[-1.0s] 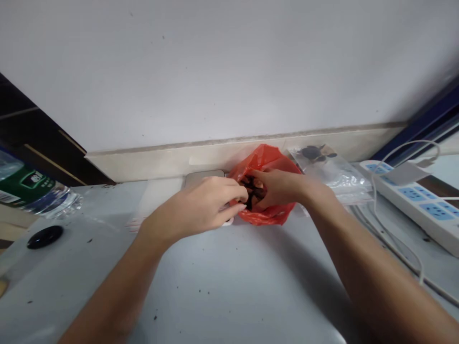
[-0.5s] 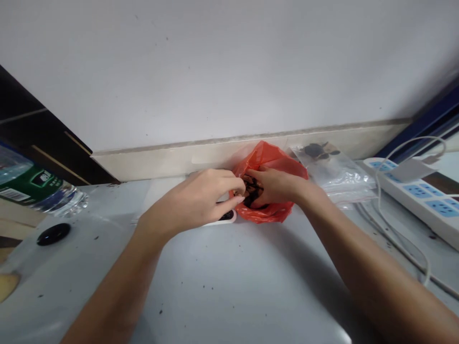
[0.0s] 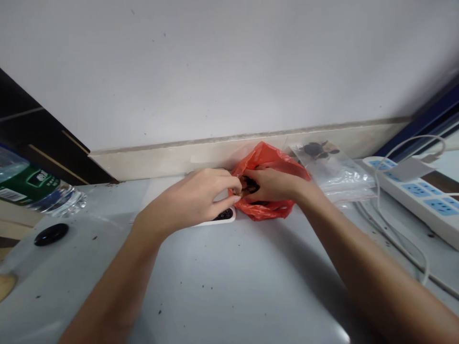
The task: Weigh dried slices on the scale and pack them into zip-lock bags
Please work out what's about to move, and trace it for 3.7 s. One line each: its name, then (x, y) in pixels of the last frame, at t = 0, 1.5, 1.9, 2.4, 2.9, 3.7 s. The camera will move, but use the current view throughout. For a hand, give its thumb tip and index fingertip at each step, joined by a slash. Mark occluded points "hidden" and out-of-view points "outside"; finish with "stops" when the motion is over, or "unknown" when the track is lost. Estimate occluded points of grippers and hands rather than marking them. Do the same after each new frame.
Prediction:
handful of dried slices: hidden hidden hidden (251, 185) (264, 171) hidden
left hand: (236, 198)/(236, 204) (231, 197)/(234, 204) (231, 198)/(234, 204) (230, 197)/(233, 203) (227, 195)/(228, 202) (203, 192)/(208, 182)

